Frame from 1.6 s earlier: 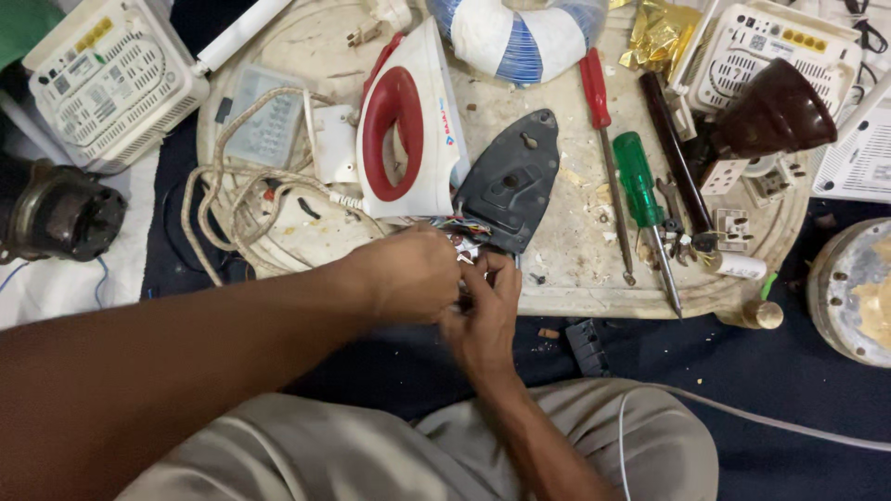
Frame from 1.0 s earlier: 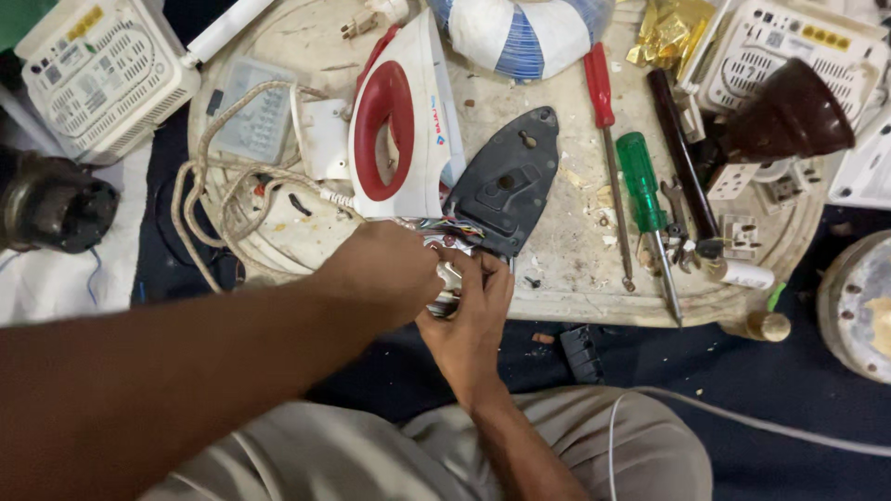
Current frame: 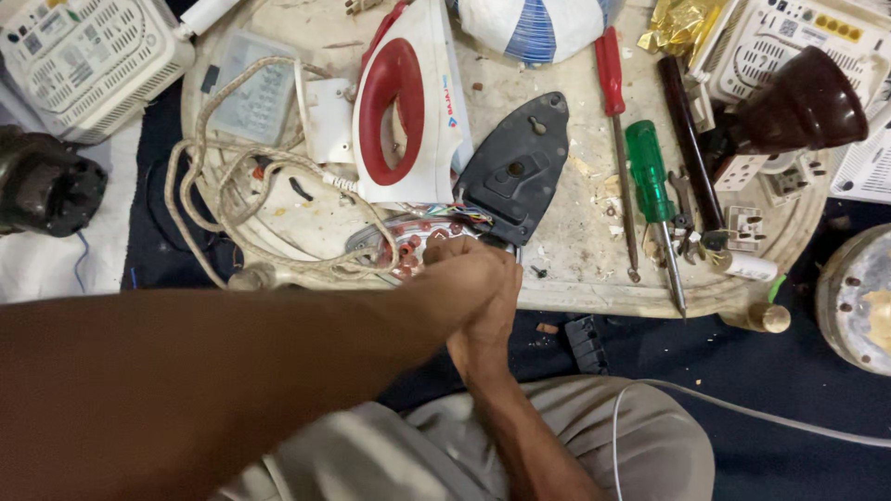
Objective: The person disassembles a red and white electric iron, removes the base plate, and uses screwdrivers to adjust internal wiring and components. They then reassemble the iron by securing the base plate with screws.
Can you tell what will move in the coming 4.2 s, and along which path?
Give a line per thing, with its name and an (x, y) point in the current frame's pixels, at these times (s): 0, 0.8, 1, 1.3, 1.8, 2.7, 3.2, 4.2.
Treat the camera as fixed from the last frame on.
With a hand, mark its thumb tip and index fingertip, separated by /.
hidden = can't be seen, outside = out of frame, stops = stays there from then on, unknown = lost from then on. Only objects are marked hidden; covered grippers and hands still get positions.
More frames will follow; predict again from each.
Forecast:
yellow tester screwdriver: hidden hidden (419, 286) (471, 263) (482, 263) (515, 269) (510, 259) (490, 266)
metal iron soleplate with wiring: (422, 242) (436, 254) (436, 253) (429, 244) (443, 244) stops
left hand: (475, 308)/(471, 293) (419, 285)/(403, 313) (412, 305)/(405, 302) (469, 273)/(458, 271) (494, 271)/(490, 253) (506, 279)/(518, 279) (492, 272)/(501, 293) (478, 283)/(486, 285)
right hand: (446, 279)/(476, 250) (433, 285)/(460, 257) (435, 288)/(454, 251) (473, 271)/(476, 240) (547, 254)/(549, 226) (562, 257)/(566, 239) (557, 239)/(544, 230) (534, 242)/(531, 226)

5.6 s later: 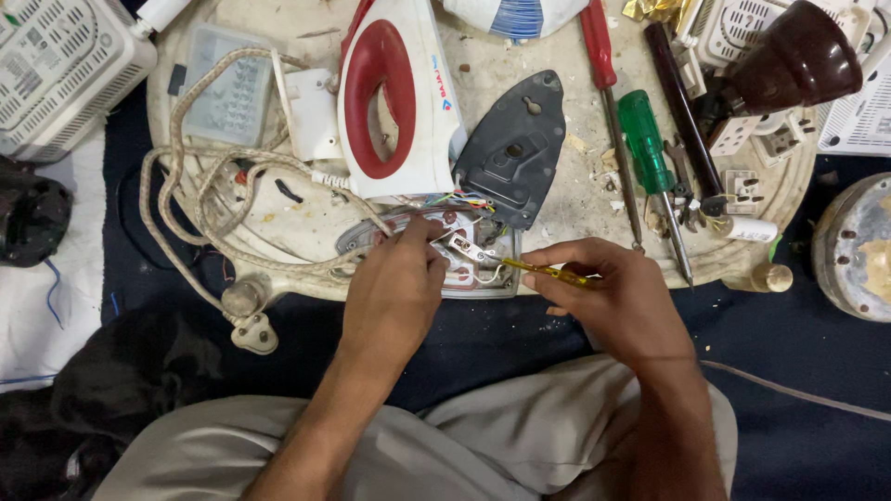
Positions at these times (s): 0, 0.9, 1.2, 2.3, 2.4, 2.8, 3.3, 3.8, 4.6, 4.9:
yellow tester screwdriver: (554, 273) (556, 270) (527, 245) (510, 242) (508, 242) (509, 247) (523, 247) (511, 249) (639, 217) (646, 213)
metal iron soleplate with wiring: (454, 253) (468, 258) (468, 263) (375, 243) (375, 243) (459, 267) (461, 266) (462, 265) (471, 257) (458, 257)
left hand: (440, 258)/(436, 234) (474, 262)/(475, 238) (477, 262)/(477, 243) (518, 259)/(502, 227) (520, 258)/(502, 226) (455, 254)/(469, 228) (454, 253)/(463, 244) (451, 252)/(462, 239) (461, 248)/(468, 225) (493, 267)/(506, 235)
right hand: (537, 281)/(535, 261) (525, 273)/(555, 224) (485, 246)/(519, 213) (491, 266)/(514, 235) (492, 265)/(511, 238) (494, 268)/(488, 237) (490, 260)/(504, 239) (481, 256)/(515, 252) (620, 213)/(616, 205) (630, 210)/(619, 201)

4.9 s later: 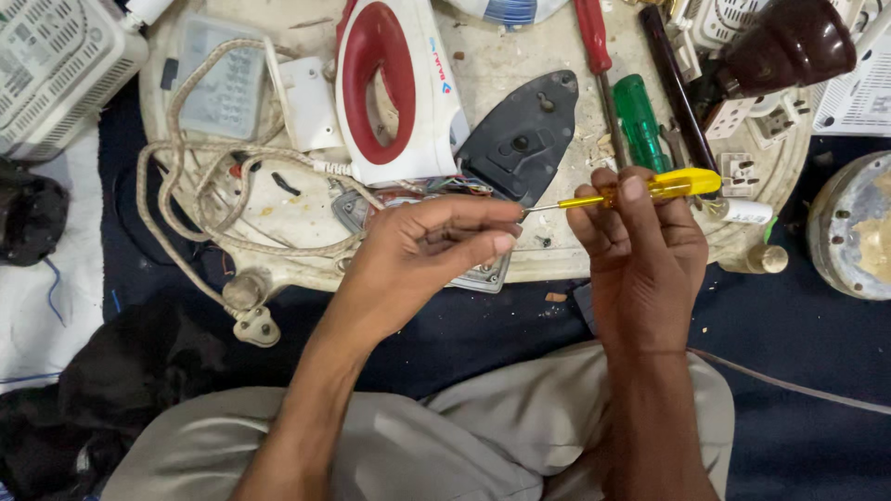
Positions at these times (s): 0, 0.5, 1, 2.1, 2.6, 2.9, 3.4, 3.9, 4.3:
yellow tester screwdriver: (651, 188) (638, 191) (636, 176) (550, 200) stops
green-handled screwdriver: (643, 142) (643, 142) (643, 142) (643, 142) (657, 147) (724, 99) (520, 118) (479, 134) (481, 142)
left hand: (499, 245)/(511, 213) (503, 239)/(510, 226) (490, 222)/(488, 213) (495, 244)/(488, 226) (492, 237)/(485, 223) (472, 213)/(485, 202) (455, 207)/(466, 180) (450, 198)/(450, 174) (447, 198)/(444, 183)
right hand: (635, 186)/(624, 178) (624, 185)/(611, 179) (625, 176)/(610, 161) (647, 204)/(666, 179) (658, 197)/(667, 188) (637, 181)/(627, 161) (475, 189)/(464, 160) (457, 198)/(448, 161) (462, 195)/(452, 166)

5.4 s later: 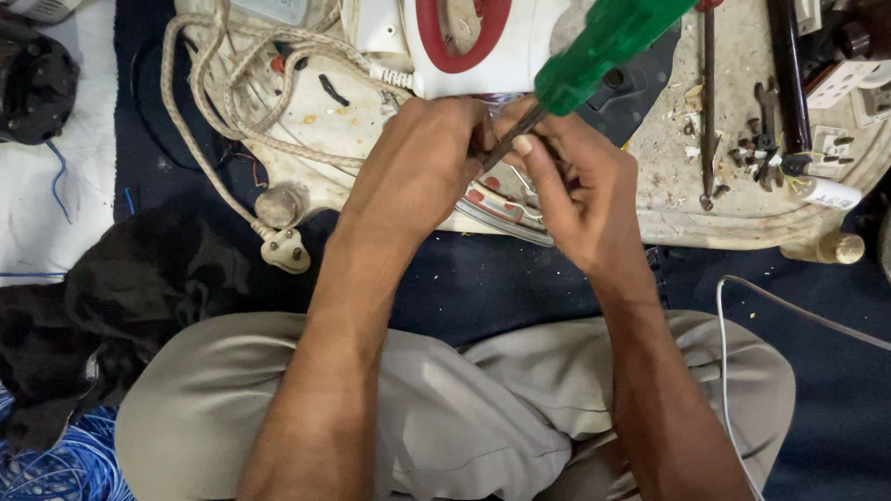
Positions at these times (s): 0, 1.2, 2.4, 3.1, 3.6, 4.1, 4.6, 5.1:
green-handled screwdriver: (585, 64) (565, 71) (586, 100) (593, 41) (581, 31) (603, 72) (568, 6) (691, 89)
metal iron soleplate with wiring: (498, 195) (498, 195) (498, 195) (498, 195) (403, 107) (416, 115) (497, 204) (432, 130)
left hand: (492, 154)/(486, 132) (574, 126)/(526, 23) (547, 150)/(551, 47) (682, 81)/outside (699, 29)/outside outside/(661, 6) outside/(636, 53) (782, 37)/(725, 17)
right hand: (522, 142)/(508, 109) (513, 171)/(503, 150) (510, 174)/(507, 160) (509, 169)/(514, 132) (484, 181)/(507, 131) (476, 166)/(504, 113) (463, 209)/(488, 156) (465, 206)/(494, 141)

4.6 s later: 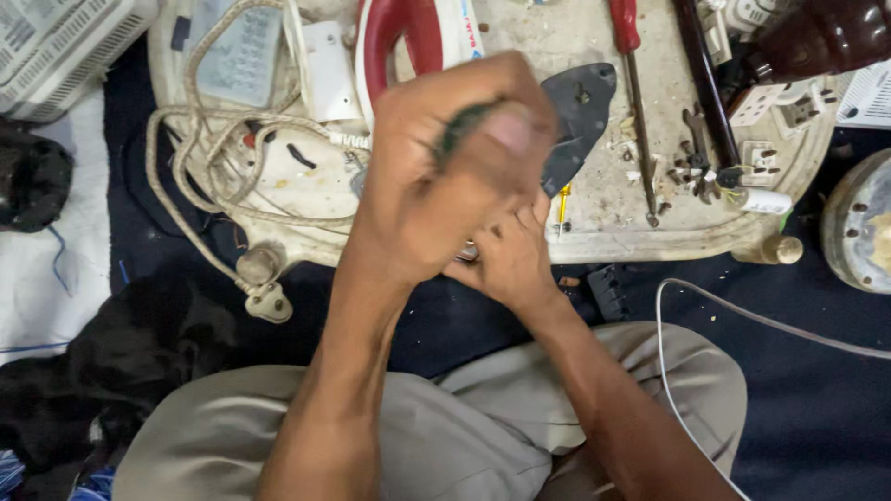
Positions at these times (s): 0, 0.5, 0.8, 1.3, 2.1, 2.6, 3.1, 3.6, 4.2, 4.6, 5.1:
green-handled screwdriver: (466, 132) (574, 182) (446, 115) (482, 149) (505, 189) (430, 164) (448, 150) (495, 130) (454, 170) (343, 190) (570, 235)
metal iron soleplate with wiring: (466, 250) (401, 192) (485, 225) (443, 211) (372, 186) (437, 212) (435, 224) (364, 184) (357, 179) (442, 200) (396, 189)
left hand: (507, 124)/(524, 161) (623, 150)/(585, 133) (496, 131)/(470, 93) (544, 149)/(513, 161) (556, 133)/(549, 134) (457, 87)/(472, 147) (490, 111)/(509, 102) (555, 121)/(537, 162) (502, 118)/(510, 137) (366, 133)/(388, 143) (645, 244)/(585, 158)
right hand: (436, 257)/(453, 209) (437, 255)/(456, 197) (440, 249)/(454, 199) (441, 249)/(459, 196) (466, 213)/(463, 185) (428, 234)/(440, 196) (434, 231)/(445, 206) (440, 232)/(451, 193) (432, 238)/(454, 177) (437, 232)/(441, 188) (516, 230)/(499, 191)

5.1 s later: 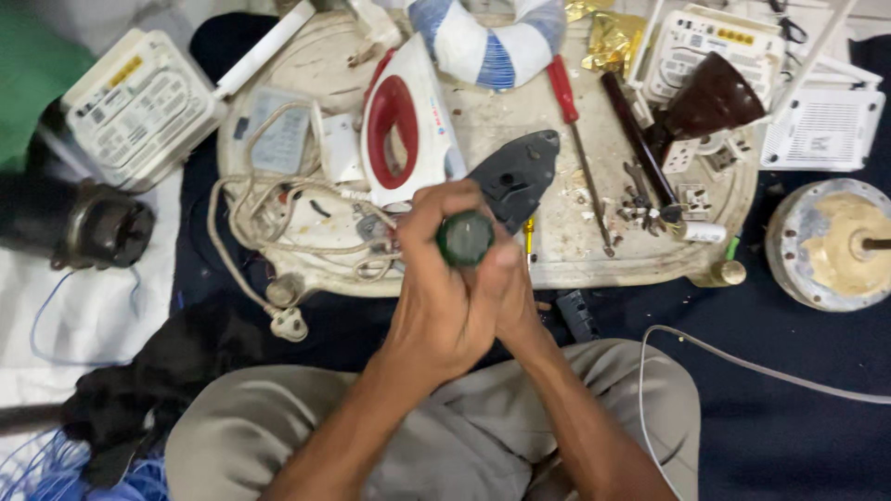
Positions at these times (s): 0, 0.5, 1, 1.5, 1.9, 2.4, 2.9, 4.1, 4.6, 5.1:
green-handled screwdriver: (465, 239) (604, 146) (582, 156) (558, 162) stops
red-handled screwdriver: (572, 124) (572, 124) (572, 124) (571, 118) (575, 129) (597, 95) (473, 140) (447, 168) (436, 161) (439, 171)
metal iron soleplate with wiring: (383, 234) (446, 243) (446, 243) (445, 241) (440, 239) (416, 255) stops
left hand: (511, 242)/(466, 192) (524, 278)/(524, 250) (532, 312)/(523, 282) (532, 314)/(516, 269) (527, 315)/(512, 271) (472, 234)/(473, 226) (437, 221)/(428, 178) (427, 210)/(424, 194) (421, 209)/(426, 199) (422, 216)/(422, 200)
right hand: (468, 257)/(455, 229) (588, 199)/(577, 192) (583, 202)/(590, 194) (583, 203)/(584, 192) (590, 197)/(593, 196) (539, 191)/(534, 178) (444, 226)/(440, 199) (432, 234)/(431, 214) (427, 238)/(425, 212) (426, 239)/(423, 219)

